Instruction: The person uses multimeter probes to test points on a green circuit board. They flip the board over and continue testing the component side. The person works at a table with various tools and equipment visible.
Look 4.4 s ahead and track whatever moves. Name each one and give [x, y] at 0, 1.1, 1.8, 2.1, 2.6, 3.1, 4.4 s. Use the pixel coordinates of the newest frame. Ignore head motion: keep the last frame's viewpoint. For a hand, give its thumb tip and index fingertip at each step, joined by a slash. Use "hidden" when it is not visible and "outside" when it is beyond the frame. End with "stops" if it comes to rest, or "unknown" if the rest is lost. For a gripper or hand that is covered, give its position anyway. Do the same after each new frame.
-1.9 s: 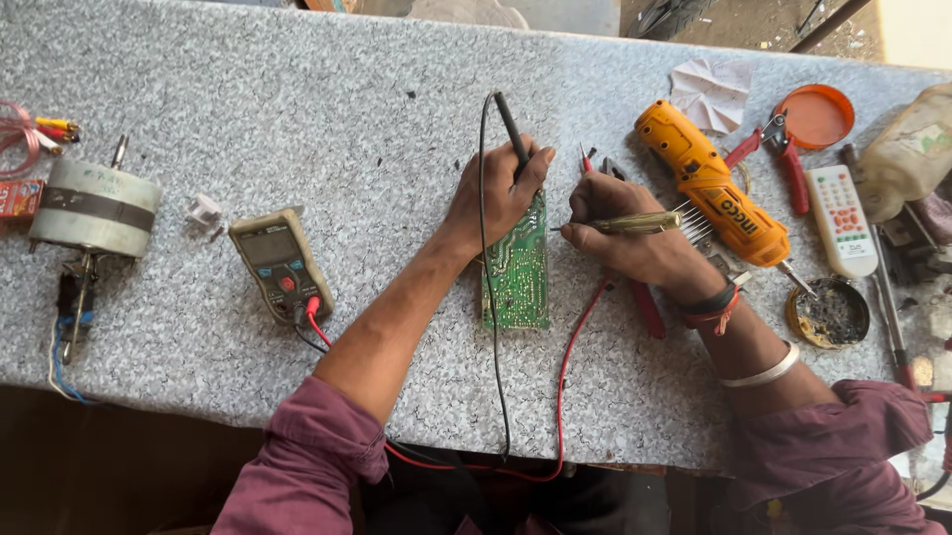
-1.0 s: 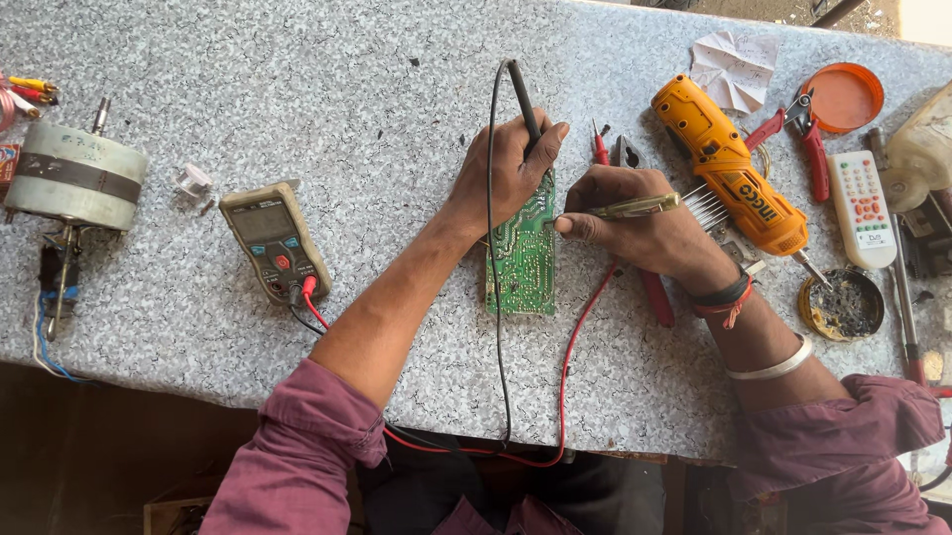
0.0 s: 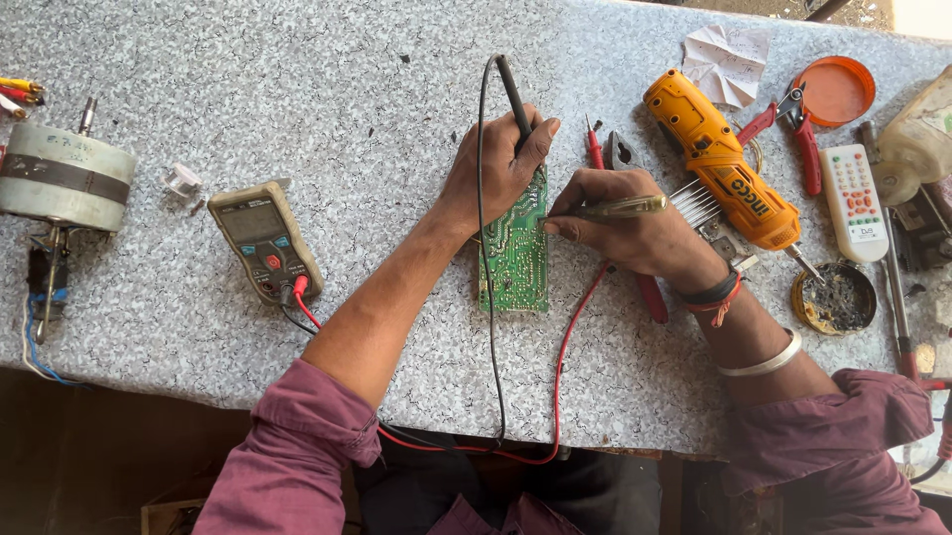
yellowish tester screwdriver: [610, 210] [620, 204] [615, 207] [601, 199] [585, 238] [581, 244] [613, 200]
left hand: [557, 123]/[532, 148] [537, 106]/[521, 141] stops
right hand: [551, 230]/[561, 218] [580, 209]/[566, 203] [577, 214]/[561, 209] [562, 208]/[555, 183] [538, 248]/[531, 228] [528, 258]/[521, 235] [570, 188]/[561, 203]

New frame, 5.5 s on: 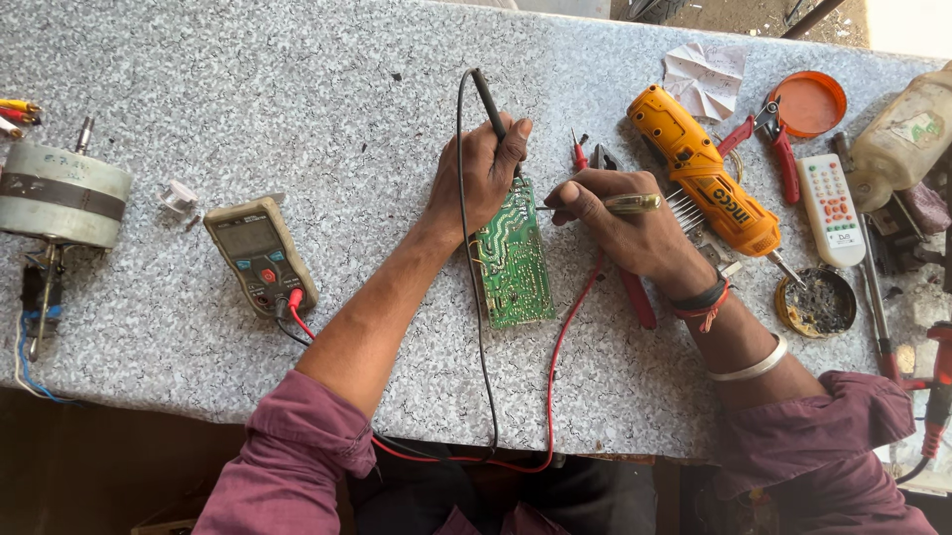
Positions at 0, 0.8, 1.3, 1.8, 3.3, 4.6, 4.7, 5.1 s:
yellowish tester screwdriver: [607, 205] [606, 201] [617, 210] [602, 244] [610, 199] [546, 228] [550, 227] [553, 216]
right hand: [565, 191]/[554, 202] [561, 191]/[553, 202] [564, 212]/[561, 230] [555, 283]/[543, 291] [563, 212]/[554, 223] [524, 262]/[570, 273] [527, 260]/[567, 277] [528, 246]/[557, 274]

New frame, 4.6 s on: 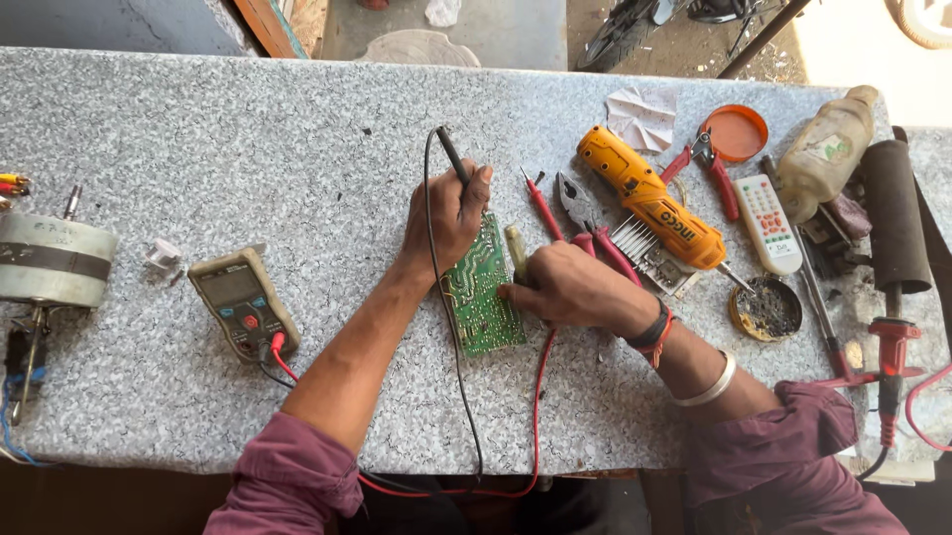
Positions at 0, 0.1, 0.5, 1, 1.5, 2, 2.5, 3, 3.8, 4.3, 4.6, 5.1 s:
green and brown circuit board: [480, 288] [481, 288] [482, 286] [482, 285] [485, 278] [512, 266] [509, 247] [496, 284] stops
black multimeter probe: [460, 168] [459, 168] [461, 169] [455, 170] [443, 164] [440, 160] [402, 150] [449, 150] [461, 147] stops
yellowish tester screwdriver: [519, 259] [522, 257] [524, 247] [525, 243] [516, 237] [528, 223] [544, 232] [579, 193] [559, 208] stops
left hand: [489, 167]/[478, 197] [489, 169]/[476, 199] [491, 170]/[476, 200] [485, 171]/[473, 198] [473, 163]/[466, 195] [467, 155]/[468, 183] [424, 135]/[447, 163] [471, 154]/[476, 184] [484, 153]/[477, 184] stops
right hand: [501, 293]/[546, 300] [503, 290]/[543, 304] [503, 277]/[534, 301] [510, 276]/[540, 285] [510, 254]/[525, 260] [511, 254]/[527, 236] [520, 253]/[504, 242] [554, 194]/[531, 212] [558, 229]/[573, 154] [560, 231]/[591, 133] [554, 236]/[576, 146] [554, 230]/[572, 162]

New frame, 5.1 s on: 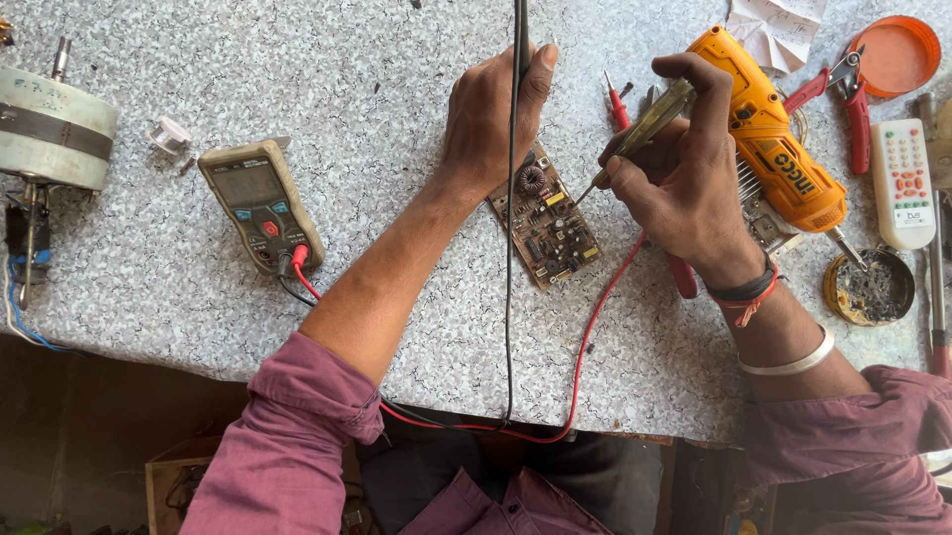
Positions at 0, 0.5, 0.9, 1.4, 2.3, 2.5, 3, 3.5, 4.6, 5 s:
black multimeter probe: [524, 42] [523, 43] [525, 43] [525, 48] [524, 50] [524, 50] [522, 52] [519, 47] [534, 68] [536, 67]
left hand: [549, 58]/[534, 100] [549, 58]/[532, 100] [551, 60]/[535, 100] [550, 61]/[536, 99] [548, 62]/[537, 100] [548, 61]/[535, 101] [552, 57]/[543, 104] [546, 53]/[525, 112] [560, 68]/[533, 118] [563, 71]/[533, 120]
right hand: [620, 162]/[665, 78] [618, 155]/[663, 77] [614, 159]/[653, 84] [619, 152]/[685, 46] [604, 155]/[660, 70] [603, 154]/[660, 71] [609, 148]/[671, 67] [621, 137]/[702, 52] [618, 137]/[677, 68] [625, 130]/[679, 83]

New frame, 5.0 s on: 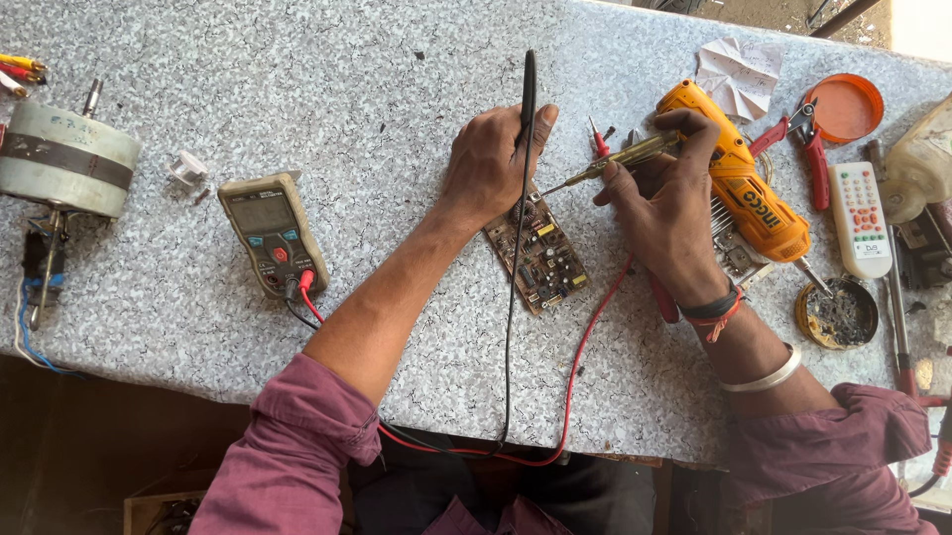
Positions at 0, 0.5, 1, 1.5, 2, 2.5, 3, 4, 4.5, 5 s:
black multimeter probe: [528, 110] [519, 106] [487, 75] [497, 82] [491, 91] [513, 101] [523, 105] stops
yellowish tester screwdriver: [613, 162] [608, 165] [611, 165] [613, 165] [612, 167] [601, 180] [597, 205] [584, 205] stops
left hand: [553, 114]/[526, 157] [543, 110]/[529, 155] [513, 81]/[515, 133] [522, 87]/[501, 142] [517, 92]/[512, 151] [543, 102]/[522, 157] [559, 116]/[529, 159] stops
right hand: [610, 167]/[658, 126] [605, 166]/[651, 129] [608, 168]/[652, 132] [606, 168]/[650, 130] [601, 173]/[646, 135] [594, 186]/[632, 154] [597, 215]/[614, 202] [592, 218]/[572, 194] [597, 217]/[585, 193] [595, 216]/[582, 194]

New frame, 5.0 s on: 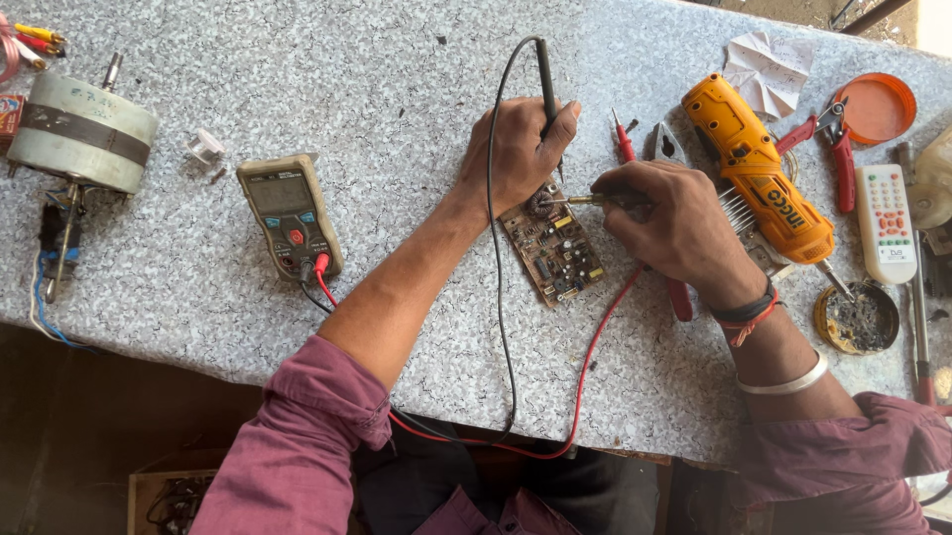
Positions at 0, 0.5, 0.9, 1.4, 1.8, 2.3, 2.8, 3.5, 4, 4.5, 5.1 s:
yellowish tester screwdriver: [601, 199] [597, 195] [600, 194] [601, 191] [598, 190] [592, 195] [592, 198] [588, 204] [574, 220] [553, 225] [556, 223]
right hand: [612, 210]/[600, 188] [604, 208]/[595, 185] [591, 210]/[593, 187] [590, 210]/[593, 186] [587, 210]/[588, 183] [581, 210]/[587, 186] [583, 209]/[588, 192] [582, 214]/[585, 195] [558, 253]/[544, 188] [536, 256]/[520, 199] [541, 262]/[526, 208]

